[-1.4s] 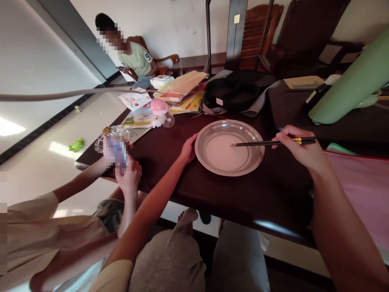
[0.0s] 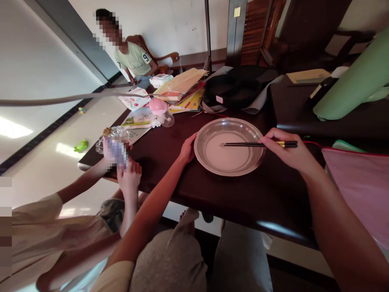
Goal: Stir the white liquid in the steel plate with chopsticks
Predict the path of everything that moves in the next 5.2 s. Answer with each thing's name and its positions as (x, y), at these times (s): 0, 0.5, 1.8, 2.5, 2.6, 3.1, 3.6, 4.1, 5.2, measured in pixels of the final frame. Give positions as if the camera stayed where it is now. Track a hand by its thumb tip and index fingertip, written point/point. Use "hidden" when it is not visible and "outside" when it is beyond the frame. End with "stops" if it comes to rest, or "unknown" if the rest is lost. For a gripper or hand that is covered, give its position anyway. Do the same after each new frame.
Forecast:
pair of black chopsticks: (260, 144) (277, 141) (279, 147) (276, 142) (278, 146) (262, 149) (253, 146) (259, 141) (264, 149)
right hand: (264, 140)/(267, 147) (275, 132)/(277, 142) (277, 133)/(275, 145) (274, 133)/(276, 144) (275, 133)/(274, 145) (267, 138)/(268, 149) (258, 144)/(261, 150) (264, 137)/(266, 146) (268, 137)/(267, 149)

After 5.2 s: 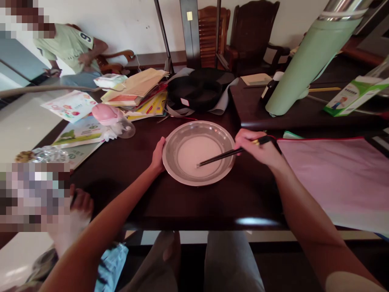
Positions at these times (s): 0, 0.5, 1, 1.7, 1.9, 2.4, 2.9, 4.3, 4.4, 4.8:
pair of black chopsticks: (234, 152) (222, 152) (222, 152) (249, 146) (222, 151) (225, 146) (218, 137) (236, 155) (217, 155) (224, 162)
left hand: (165, 137)/(172, 141) (164, 134)/(176, 136) (162, 134)/(175, 135) (158, 134)/(173, 132) (159, 134)/(173, 134) (175, 132)/(180, 132) (176, 132)/(181, 133) stops
right hand: (236, 140)/(237, 151) (228, 146)/(231, 153) (226, 146)/(229, 153) (250, 126)/(246, 143) (227, 145)/(231, 152) (226, 139)/(230, 148) (219, 134)/(224, 140) (240, 139)/(240, 155) (225, 151)/(228, 158) (228, 160)/(232, 165)

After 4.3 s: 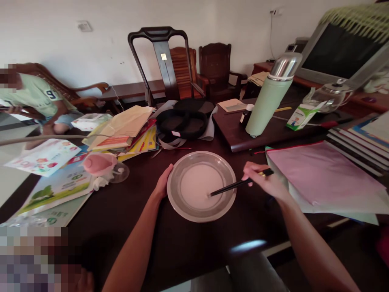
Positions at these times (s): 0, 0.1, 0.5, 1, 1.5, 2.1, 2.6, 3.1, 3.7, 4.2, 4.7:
pair of black chopsticks: (241, 183) (224, 186) (231, 191) (219, 185) (224, 189) (224, 182) (229, 182) (231, 178) (234, 178) (232, 177) (229, 180)
right hand: (241, 169)/(243, 181) (230, 182)/(234, 186) (235, 190)/(238, 192) (221, 186)/(225, 191) (224, 185)/(232, 191) (227, 182)/(231, 187) (230, 182)/(234, 189) (228, 183)/(232, 188) (232, 174)/(239, 184) (231, 174)/(238, 183) (228, 179)/(235, 186)

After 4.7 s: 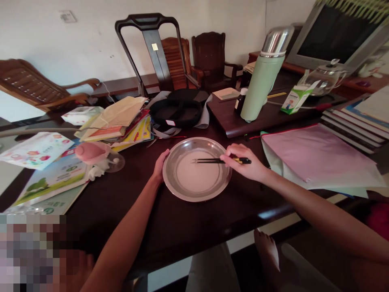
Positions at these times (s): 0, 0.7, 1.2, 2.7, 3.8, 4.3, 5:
pair of black chopsticks: (222, 161) (245, 158) (231, 156) (219, 172) (239, 166) (241, 157) (241, 156)
right hand: (221, 159)/(229, 166) (238, 147)/(244, 160) (229, 148)/(237, 159) (218, 164)/(227, 175) (232, 155)/(242, 168) (235, 145)/(241, 158) (235, 144)/(240, 156)

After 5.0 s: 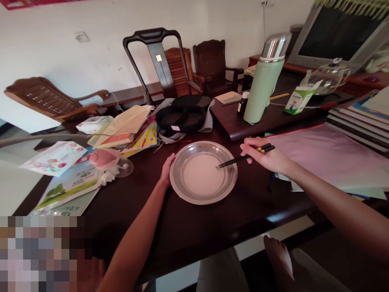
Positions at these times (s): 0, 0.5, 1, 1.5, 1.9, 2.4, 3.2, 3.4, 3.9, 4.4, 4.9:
pair of black chopsticks: (246, 157) (220, 173) (249, 165) (217, 168) (249, 165) (223, 163) (218, 174) (223, 167) (252, 174) (232, 162) (231, 178)
right hand: (239, 147)/(245, 157) (218, 169)/(225, 177) (241, 153)/(251, 165) (217, 164)/(225, 173) (241, 152)/(248, 166) (220, 159)/(229, 166) (216, 173)/(225, 178) (220, 164)/(228, 170) (243, 166)/(255, 177) (228, 159)/(231, 165) (229, 181)/(225, 182)

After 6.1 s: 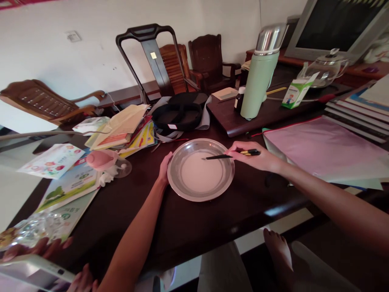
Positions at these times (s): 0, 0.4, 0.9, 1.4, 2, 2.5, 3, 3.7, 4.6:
pair of black chopsticks: (232, 156) (231, 172) (240, 156) (224, 166) (241, 165) (235, 152) (222, 168) (243, 165) (249, 162)
right hand: (229, 155)/(229, 158) (229, 170)/(229, 174) (238, 152)/(240, 157) (222, 163)/(221, 166) (238, 163)/(240, 167) (231, 148)/(232, 152) (220, 165)/(219, 169) (239, 161)/(241, 166) (243, 159)/(244, 164)

